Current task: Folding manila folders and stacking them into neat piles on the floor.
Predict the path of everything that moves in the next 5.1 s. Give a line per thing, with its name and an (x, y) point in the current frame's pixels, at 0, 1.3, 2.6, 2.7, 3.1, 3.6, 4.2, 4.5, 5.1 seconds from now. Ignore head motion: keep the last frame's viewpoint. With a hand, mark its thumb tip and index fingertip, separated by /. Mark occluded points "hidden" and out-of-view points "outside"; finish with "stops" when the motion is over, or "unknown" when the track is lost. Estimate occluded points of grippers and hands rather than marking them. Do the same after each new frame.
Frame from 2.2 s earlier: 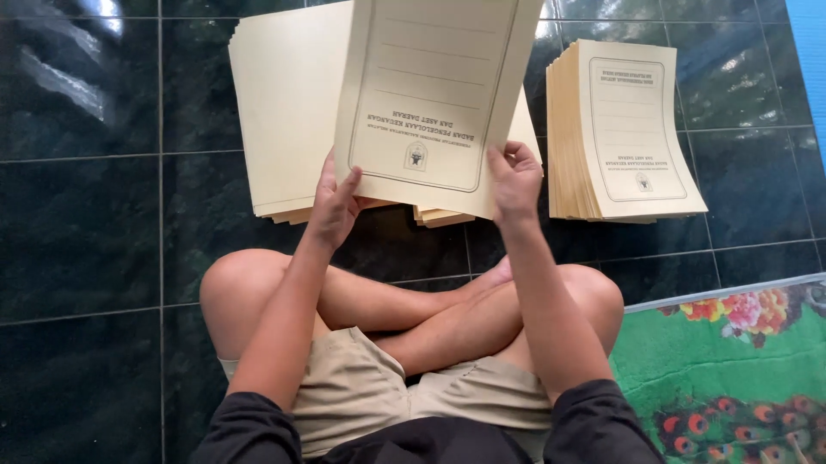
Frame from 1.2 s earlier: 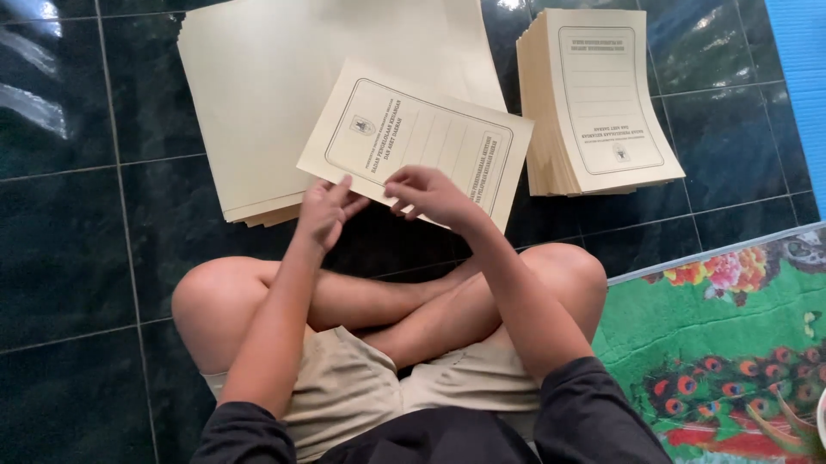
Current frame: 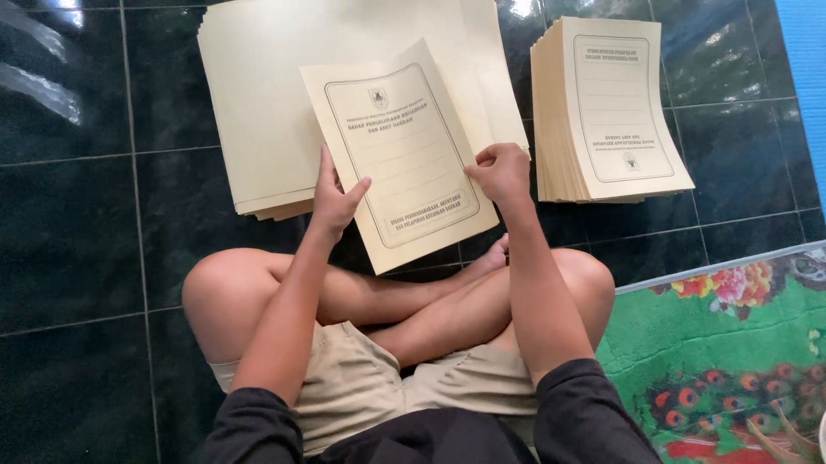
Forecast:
cream manila folder with printed cover: (400, 157) (377, 104) (376, 76) (374, 77) (379, 87) (375, 93) stops
left hand: (369, 178)/(323, 145) (314, 160)/(249, 156) (399, 206)/(402, 168) (396, 205)/(400, 168) (400, 201)/(399, 172) (403, 191)/(395, 173) (391, 169)/(388, 151) (390, 167)/(378, 141) (393, 170)/(380, 147)
right hand: (469, 174)/(476, 166) (423, 218)/(422, 169) (404, 181)/(413, 170) (414, 182)/(408, 167) (410, 176)/(405, 152) (413, 148)/(398, 132) (406, 93)/(385, 71) (401, 62)/(376, 33) (398, 81)/(373, 33)

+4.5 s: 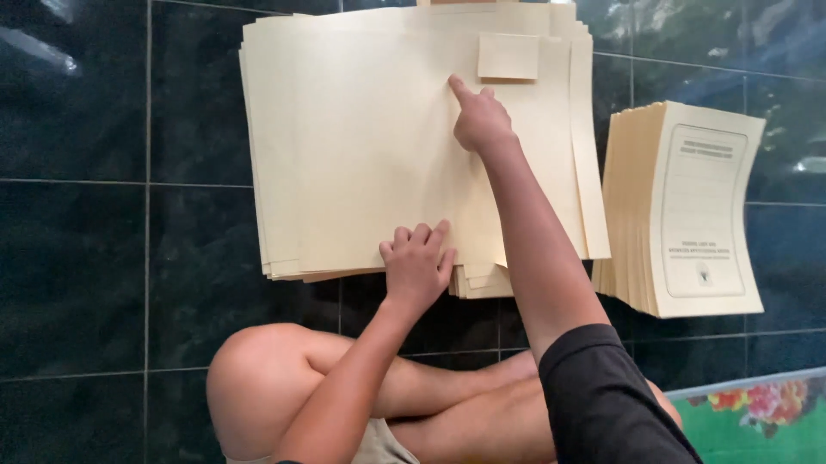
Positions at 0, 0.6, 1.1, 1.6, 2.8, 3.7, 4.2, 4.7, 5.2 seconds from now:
cream manila folder with printed cover: (436, 148) (437, 151) (444, 157) (456, 168) (427, 181) (417, 189) (423, 175) (398, 183) (389, 194)
left hand: (448, 251)/(440, 220) (450, 253)/(439, 223) (449, 264)/(443, 232) (469, 298)/(483, 270) (474, 303)/(475, 269) (484, 311)/(481, 293) (470, 302)/(460, 271) (503, 343)/(499, 302) (491, 319)/(518, 311)
right hand: (480, 123)/(454, 78) (469, 140)/(450, 77) (496, 275)/(504, 232) (529, 275)/(550, 253) (510, 291)/(535, 249) (623, 252)/(611, 240) (616, 253)/(617, 236) (536, 276)/(533, 234) (527, 278)/(523, 246)

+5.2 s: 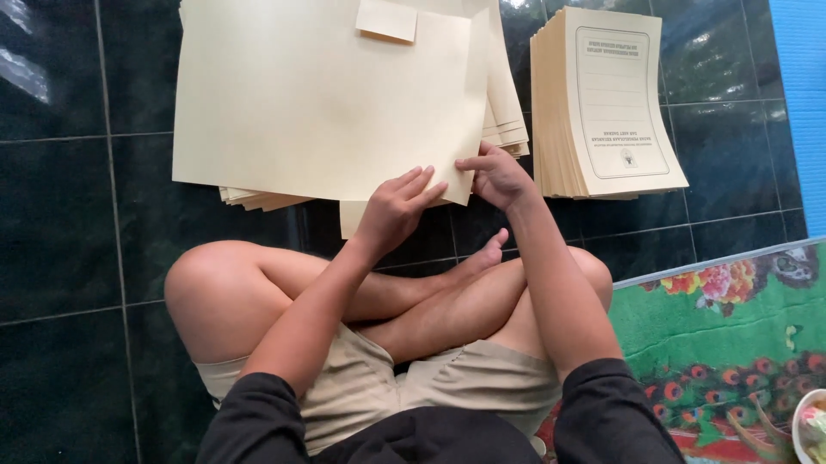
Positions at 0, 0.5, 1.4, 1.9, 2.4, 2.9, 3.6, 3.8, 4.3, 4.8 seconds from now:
cream manila folder with printed cover: (325, 97) (321, 95) (332, 88) (375, 104) (352, 85) (354, 100) (351, 101) (354, 99) (357, 103) (360, 103)
left hand: (427, 195)/(447, 181) (442, 197)/(424, 159) (446, 204)/(444, 167) (466, 237)/(473, 203) (471, 212)/(459, 167) (424, 192)/(412, 167) (408, 179)/(400, 152) (409, 177)/(401, 152) stops
right hand: (461, 169)/(455, 145) (437, 175)/(436, 155) (471, 116)/(465, 115) (523, 88)/(511, 94) (468, 114)/(465, 117) (464, 133)/(475, 117) (398, 93)/(427, 58) (386, 91)/(424, 59) (364, 59)/(402, 25) (366, 58)/(393, 16)

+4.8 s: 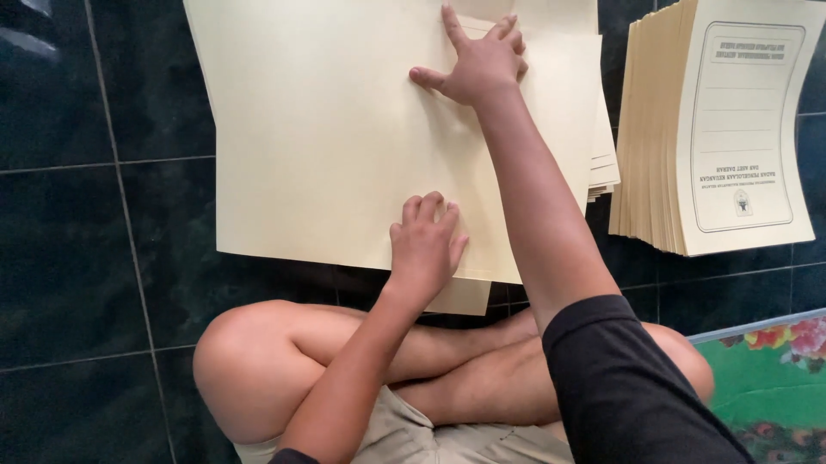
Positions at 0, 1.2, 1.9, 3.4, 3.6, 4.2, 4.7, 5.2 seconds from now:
cream manila folder with printed cover: (400, 139) (398, 158) (404, 150) (396, 132) (399, 134) (396, 144) (394, 147) (394, 153)
left hand: (459, 238)/(451, 209) (448, 260)/(442, 229) (385, 262)/(406, 235) (420, 231)/(411, 202) (420, 228)/(412, 211) (405, 231)/(403, 238) stops
right hand: (410, 70)/(451, 6) (479, 214)/(515, 164) (540, 243)/(578, 192) (581, 183)/(607, 163) (586, 184)/(612, 165) (552, 188)/(604, 174) (592, 175)/(599, 170) (588, 174)/(592, 180)

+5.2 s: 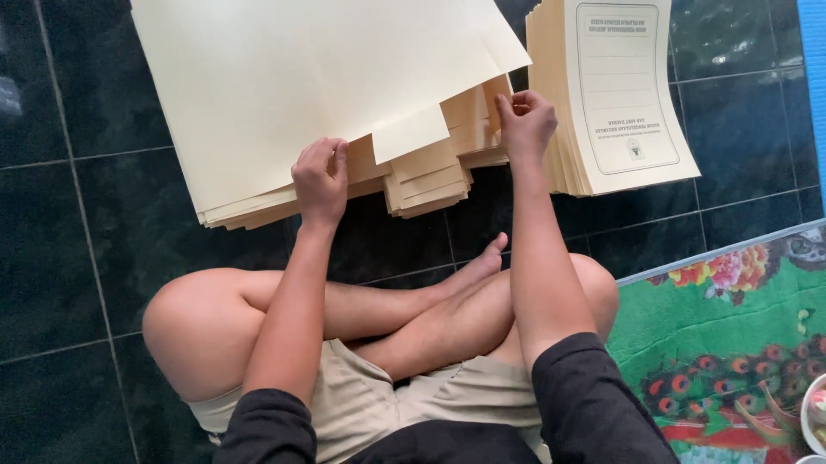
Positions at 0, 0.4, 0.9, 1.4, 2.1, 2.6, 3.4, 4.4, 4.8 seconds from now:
cream manila folder with printed cover: (325, 71) (332, 74) (333, 79) (330, 85) (334, 83) (329, 81) (332, 79) (311, 61) (311, 61)
left hand: (344, 140)/(349, 148) (354, 143)/(356, 149) (353, 149)/(355, 157) (359, 187)/(364, 155) (361, 186)/(359, 157) (361, 183)/(358, 156) (367, 180)/(363, 157) (383, 167)/(378, 151) (569, 167)/(575, 161)
right hand: (498, 98)/(503, 103) (513, 104)/(522, 107) (512, 127)/(521, 127) (518, 131)/(519, 128) (493, 142)/(508, 138) (503, 145)/(503, 141) (496, 137)/(491, 133) (513, 144)/(521, 154) (658, 142)/(644, 155)

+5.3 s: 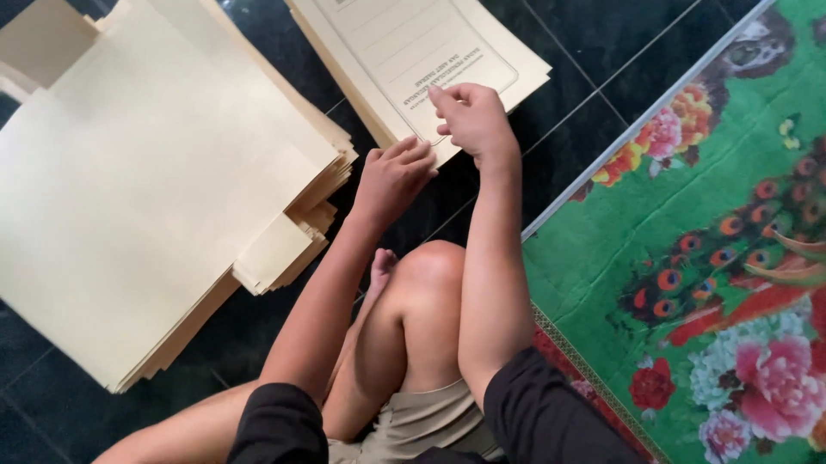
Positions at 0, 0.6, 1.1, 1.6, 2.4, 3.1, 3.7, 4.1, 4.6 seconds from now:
cream manila folder with printed cover: (413, 45) (278, 160) (232, 267) (213, 183) (206, 171) (143, 211) (152, 203) (152, 204) (126, 208)
left hand: (431, 173)/(431, 157) outside/(27, 229) outside (161, 308)/(126, 274) (239, 379)/(155, 298) (98, 348)/(172, 327) (162, 312)/(186, 307) (123, 324)/(173, 312) (121, 329)/(190, 316)
right hand: (434, 90)/(433, 107) (463, 55)/(448, 56) (181, 272)/(198, 246) (220, 205)/(221, 179) (232, 180)/(244, 174) (222, 299)/(223, 253) (212, 310)/(212, 268) (209, 340)/(171, 287) (204, 298)/(99, 270)

